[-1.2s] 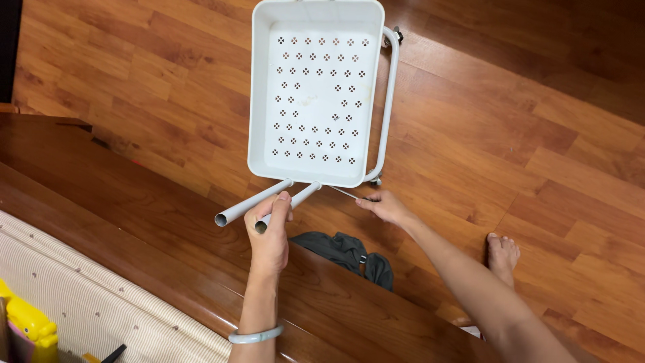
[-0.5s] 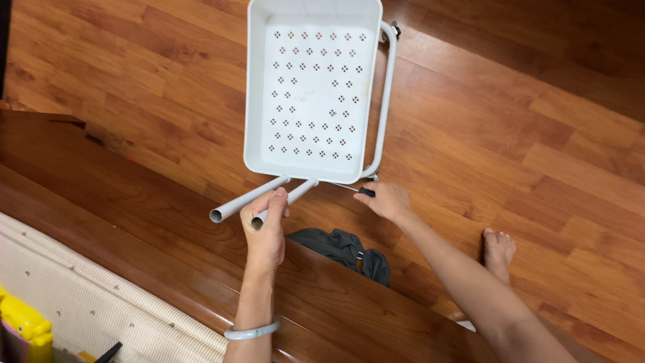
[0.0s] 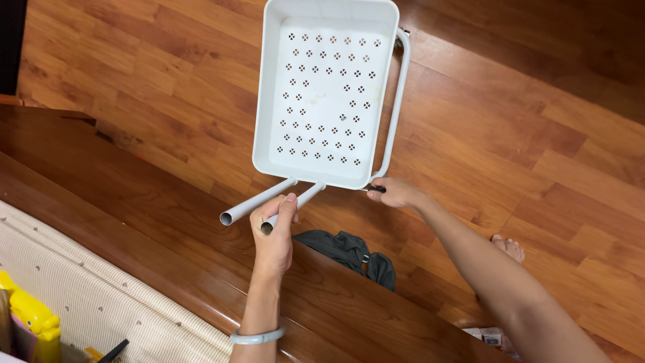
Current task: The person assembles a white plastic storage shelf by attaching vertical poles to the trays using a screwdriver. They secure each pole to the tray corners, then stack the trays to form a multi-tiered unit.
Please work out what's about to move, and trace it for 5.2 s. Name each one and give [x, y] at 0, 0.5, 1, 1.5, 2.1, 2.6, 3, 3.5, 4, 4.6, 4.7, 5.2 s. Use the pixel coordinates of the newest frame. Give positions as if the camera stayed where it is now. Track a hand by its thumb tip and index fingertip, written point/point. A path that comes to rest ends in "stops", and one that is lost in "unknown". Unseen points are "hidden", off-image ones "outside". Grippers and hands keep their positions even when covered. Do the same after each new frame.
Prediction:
black-handled screwdriver: [366, 189] [366, 189] [363, 205] [366, 197] [369, 194] [366, 198] [370, 194] [368, 200] [370, 198] [374, 194] [372, 197] [372, 190]
left hand: [291, 196]/[290, 222] [292, 199]/[289, 223] [302, 198]/[296, 222] [301, 200]/[295, 225] [306, 201]/[299, 224] [302, 198]/[297, 223] [305, 199]/[299, 224] [302, 198]/[294, 222] [304, 194]/[296, 218] stops
right hand: [368, 194]/[371, 190] [368, 197]/[371, 191] [364, 213]/[368, 216] [370, 197]/[372, 200] [373, 199]/[380, 200] [368, 206]/[375, 206] [370, 202]/[378, 205] [371, 205]/[376, 212] [369, 202]/[376, 204] [378, 200]/[382, 190] [378, 205]/[382, 202] [382, 198]/[382, 190]

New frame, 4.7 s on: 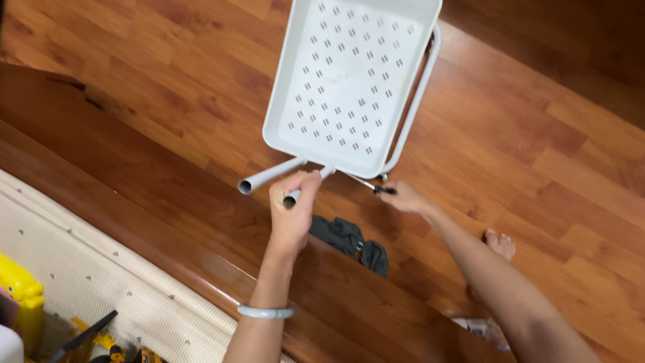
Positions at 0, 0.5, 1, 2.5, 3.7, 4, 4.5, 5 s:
white plastic shelf cart with poles: [350, 81] [348, 81] [341, 97] [346, 81] [338, 84] [347, 77] stops
black-handled screwdriver: [373, 188] [375, 180] [378, 238] [418, 174] [373, 53] [414, 142] [398, 140] [399, 137]
left hand: [318, 178]/[311, 201] [316, 175]/[307, 202] [323, 166]/[312, 173] [298, 184]/[273, 175] [354, 150]/[338, 154] [352, 160]/[336, 157] [366, 145]/[349, 144] [364, 145]/[350, 144]
right hand: [379, 196]/[382, 193] [385, 189]/[385, 182] [379, 248]/[387, 246] [418, 184]/[428, 192] [383, 69]/[383, 52] [420, 145]/[419, 141] [408, 141]/[405, 142] [409, 139]/[406, 137]

